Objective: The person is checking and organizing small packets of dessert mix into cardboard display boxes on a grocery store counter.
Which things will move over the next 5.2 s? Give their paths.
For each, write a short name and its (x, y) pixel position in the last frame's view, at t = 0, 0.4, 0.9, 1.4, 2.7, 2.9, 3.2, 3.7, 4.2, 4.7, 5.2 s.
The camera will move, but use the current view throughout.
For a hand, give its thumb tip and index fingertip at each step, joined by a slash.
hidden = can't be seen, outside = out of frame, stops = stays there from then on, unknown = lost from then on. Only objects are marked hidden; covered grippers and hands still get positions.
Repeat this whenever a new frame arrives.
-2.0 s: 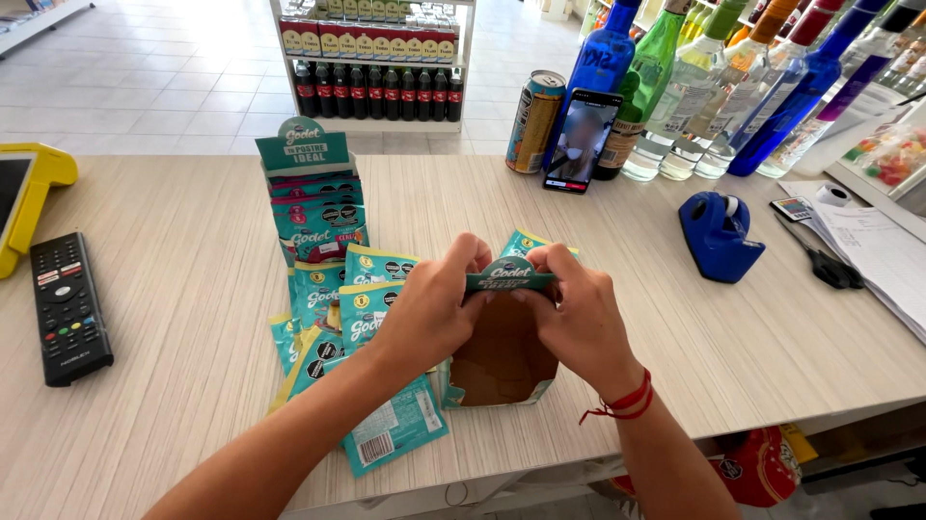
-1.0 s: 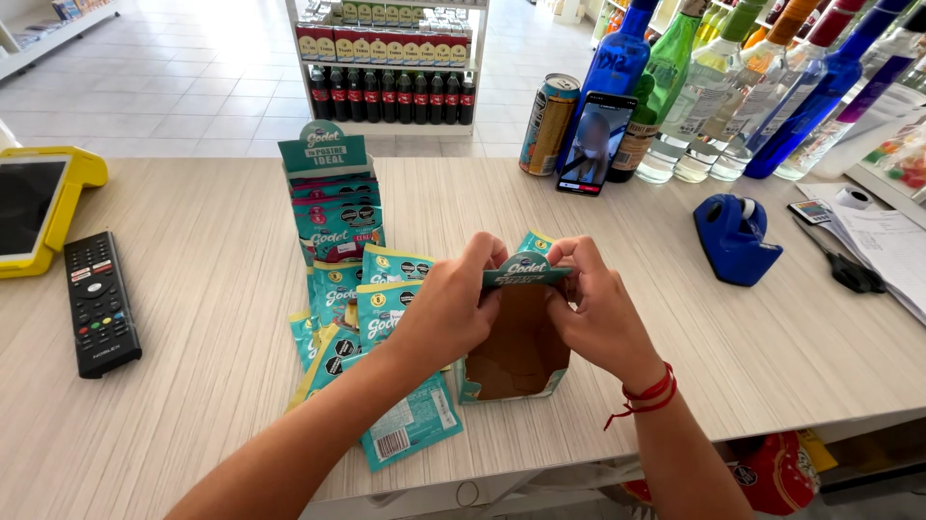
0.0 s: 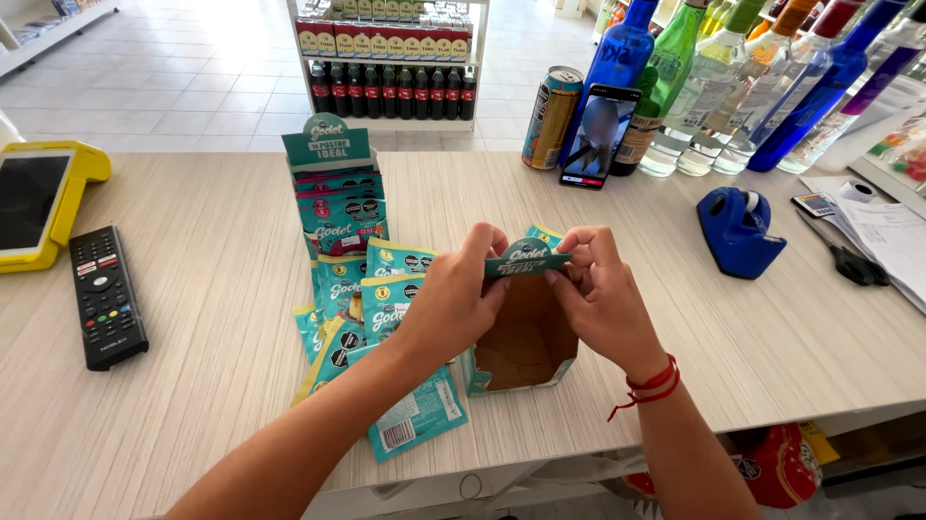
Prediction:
teal cardboard display box: (521, 326) (521, 327) (520, 323) (525, 322) (504, 310) (500, 315) (522, 337) (523, 329) (502, 291) (502, 302) (506, 290)
teal flan mix packet: (543, 235) (543, 235) (543, 235) (543, 235) (591, 231) (622, 217) (524, 277) (493, 286) stops
teal flan mix packet: (417, 413) (417, 413) (417, 413) (417, 413) (417, 413) (417, 413) (417, 413) (417, 413) (417, 413) (416, 423) (478, 399)
left hand: (509, 281)/(507, 252) (508, 285)/(508, 249) (502, 279)/(508, 243) (518, 264)/(492, 220) (474, 231)/(488, 250) (473, 235)/(496, 244) (488, 239)/(512, 235) (505, 252)/(505, 231) (481, 245)/(485, 239) (489, 248)/(489, 239) (489, 246)/(489, 245)
right hand: (548, 273)/(562, 252) (555, 281)/(566, 253) (560, 272)/(564, 251) (587, 234)/(584, 227) (647, 216)/(650, 213) (682, 214)/(688, 213) (557, 240)/(558, 239) (533, 268)/(565, 256) (451, 431)/(464, 426) (414, 510)/(403, 485) (512, 391)/(488, 351)

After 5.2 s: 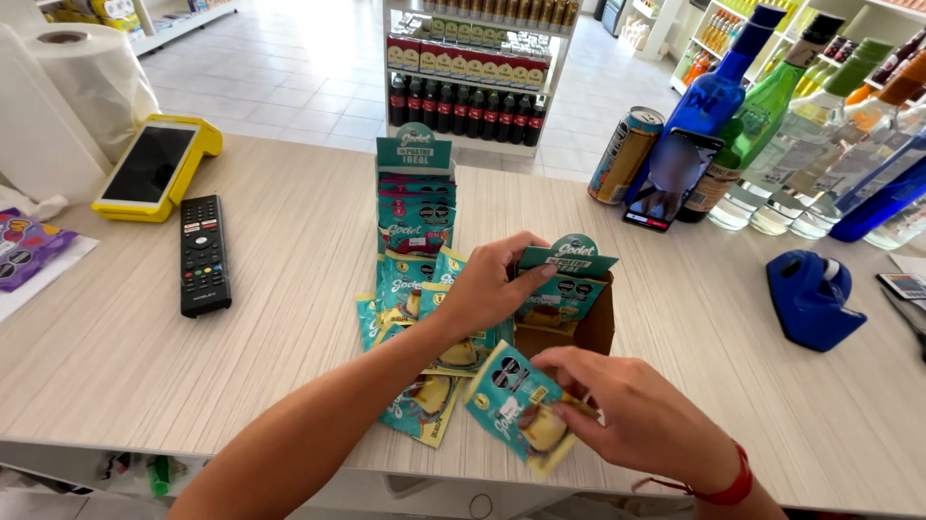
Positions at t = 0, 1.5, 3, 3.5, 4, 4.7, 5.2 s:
teal cardboard display box: (564, 311) (559, 310) (574, 317) (572, 318) (579, 271) (565, 326) (577, 316)
teal flan mix packet: (522, 409) (555, 310) (564, 307) (566, 307) hidden hidden hidden
teal flan mix packet: (460, 344) (460, 344) (434, 433) (435, 439) (530, 347) (555, 326) (563, 329)
teal flan mix packet: (424, 400) (424, 400) (424, 400) (424, 400) (424, 400) (424, 400) (409, 440)
left hand: (554, 266)/(553, 265) (548, 297)/(553, 264) (560, 258)/(557, 255) (560, 305)/(562, 267) (549, 250)/(563, 260) (556, 262)/(576, 265) (552, 311)/(569, 267)
right hand: (554, 409)/(536, 366) (519, 350)/(541, 365) (479, 379)/(448, 358) (483, 382)/(459, 354) (583, 313)/(553, 313) (557, 279)/(560, 284) (412, 460)/(437, 424)

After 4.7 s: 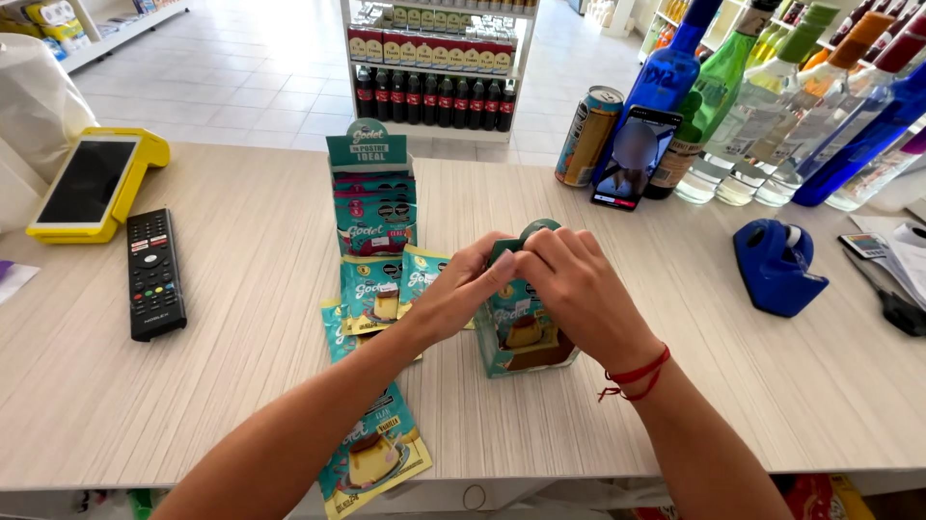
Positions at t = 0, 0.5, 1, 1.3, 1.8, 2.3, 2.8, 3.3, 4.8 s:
teal flan mix packet: (372, 452) (363, 455) (362, 460) (364, 433) (564, 220) (566, 262) (534, 320) (526, 330) (531, 334)
left hand: (516, 251)/(538, 253) (517, 301)/(532, 255) (514, 249)/(531, 241) (489, 227)/(528, 238) (442, 196)/(482, 219) (532, 273)/(524, 265) (505, 246)/(504, 241) (518, 248)/(501, 229) (524, 256)/(512, 246)
right hand: (520, 268)/(523, 273) (380, 468)/(405, 428) (375, 494)/(357, 399) (391, 452)/(375, 432) (625, 248)/(618, 233) (588, 242)/(651, 176) (538, 284)/(543, 284) (528, 309)/(535, 287) (533, 314)/(535, 309)

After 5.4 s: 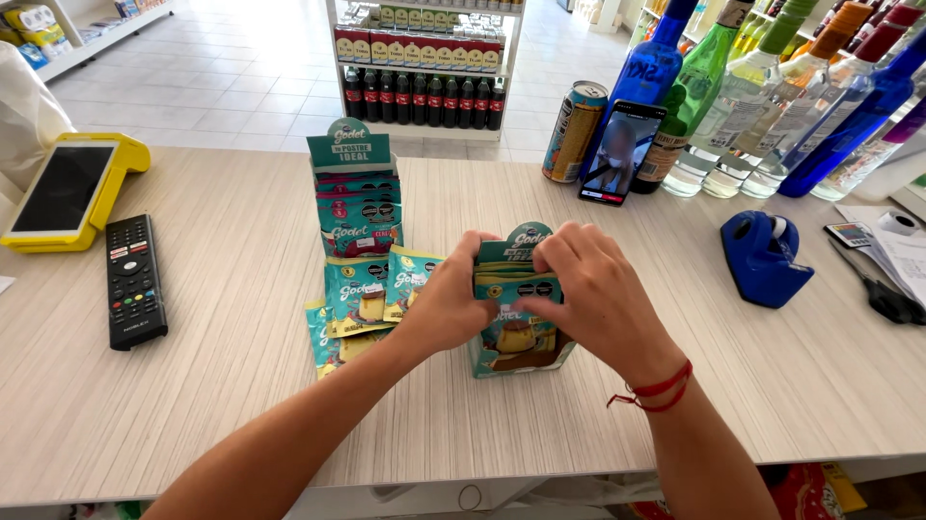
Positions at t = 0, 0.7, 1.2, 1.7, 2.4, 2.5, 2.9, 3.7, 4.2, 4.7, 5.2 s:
teal cardboard display box: (518, 311) (498, 304) (494, 293) (501, 303) (499, 294) (495, 293) (504, 299) (521, 303) (531, 309) (527, 307) (521, 306)
teal flan mix packet: (517, 318) (492, 307) (487, 294) (497, 303) (490, 297) (487, 307) (501, 302) (517, 306) (528, 328) hidden hidden
teal flan mix packet: (409, 279) (409, 279) (409, 279) (409, 279) (409, 279) (409, 279) (431, 296) (432, 267) (533, 290) (517, 323) (516, 321)
teal flan mix packet: (356, 293) (356, 293) (356, 293) (356, 293) (356, 293) (356, 293) (356, 293) (356, 293) (356, 293) (356, 293) (373, 302)
left hand: (500, 309)/(505, 249) (504, 315)/(495, 263) (498, 317)/(487, 257) (488, 329)/(490, 256) (497, 322)/(495, 256) (497, 300)/(497, 251) (437, 318)/(445, 256) (426, 280)/(437, 240) (535, 295)/(534, 265) (507, 268)/(508, 265) (352, 276)/(322, 258)
right hand: (518, 302)/(541, 273) (494, 335)/(496, 225) (488, 338)/(509, 254) (508, 323)/(508, 263) (504, 324)/(497, 237) (508, 329)/(498, 242) (501, 345)/(508, 243) (515, 306)/(552, 217) (527, 280)/(528, 266) (547, 316)/(540, 241) (534, 339)/(539, 271)

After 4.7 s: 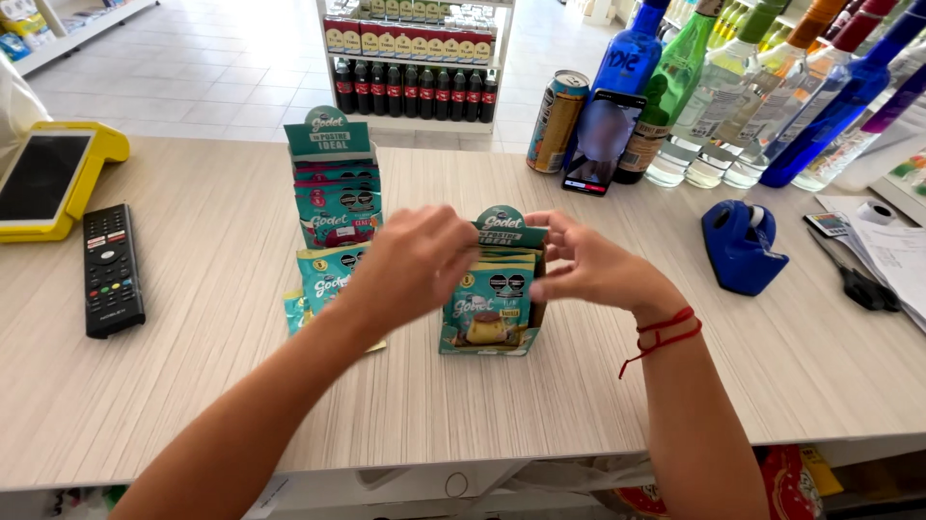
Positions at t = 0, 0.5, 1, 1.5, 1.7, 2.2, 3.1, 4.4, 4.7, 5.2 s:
teal cardboard display box: (493, 289) (487, 289) (477, 286) (469, 285) (470, 300) (469, 283) (471, 276) (474, 270) stops
teal flan mix packet: (488, 306) (484, 303) (473, 302) (464, 304) (463, 313) hidden hidden hidden hidden hidden
teal flan mix packet: (333, 276) (346, 288) (349, 277) (394, 208) (455, 236) (465, 300) hidden hidden hidden hidden
left hand: (476, 251)/(477, 249) (329, 264)/(299, 245) (312, 242)/(319, 256) (338, 158)/(340, 160) (418, 211)/(419, 214) (465, 255)/(463, 257) (475, 270)/(469, 260) (466, 298)/(482, 247) (463, 296)/(478, 245) (474, 297)/(479, 238)
right hand: (514, 298)/(512, 226) (503, 322)/(511, 256) (480, 302)/(503, 251) (484, 276)/(511, 237) (509, 227)/(518, 220) (498, 250)/(503, 241) (464, 296)/(493, 250) (492, 294)/(494, 249) (478, 285)/(490, 233) (475, 286)/(494, 243)

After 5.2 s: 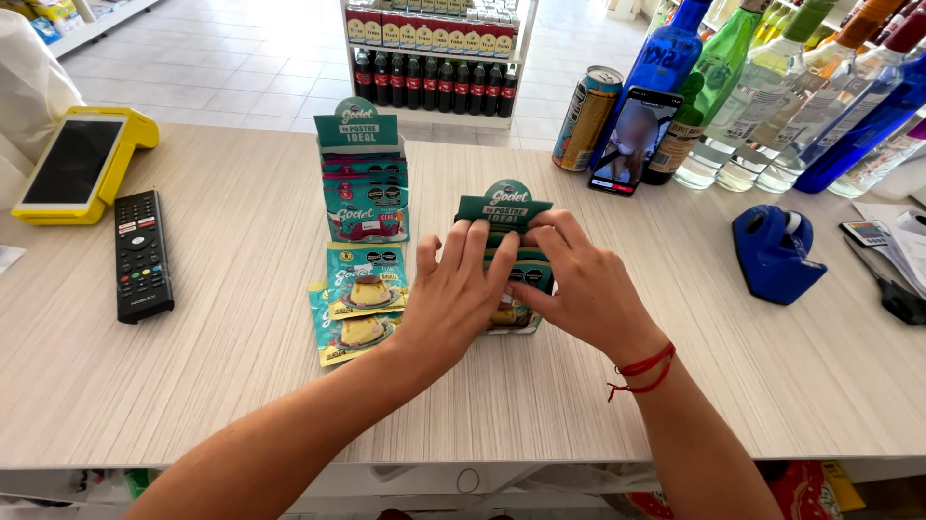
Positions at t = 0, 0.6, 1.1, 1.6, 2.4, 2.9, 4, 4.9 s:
teal cardboard display box: (509, 267) (509, 269) (509, 268) (516, 308) (477, 234) (477, 234) (477, 234) hidden
stack of teal flan mix packets: (518, 285) (517, 293) (509, 298) (517, 253) (511, 230) (554, 236) (554, 258) (538, 238)
left hand: (500, 297)/(511, 238) (482, 314)/(507, 240) (491, 277)/(498, 267) (477, 228)/(480, 237) (450, 207)/(450, 224) (524, 274)/(531, 249) (537, 288)/(570, 277) (562, 327)/(554, 290)
right hand: (505, 286)/(526, 243) (505, 307)/(511, 255) (523, 274)/(536, 240) (510, 327)/(541, 190) (461, 338)/(544, 211) (595, 237)/(600, 178) (614, 328)/(601, 246) (589, 270)/(615, 192)

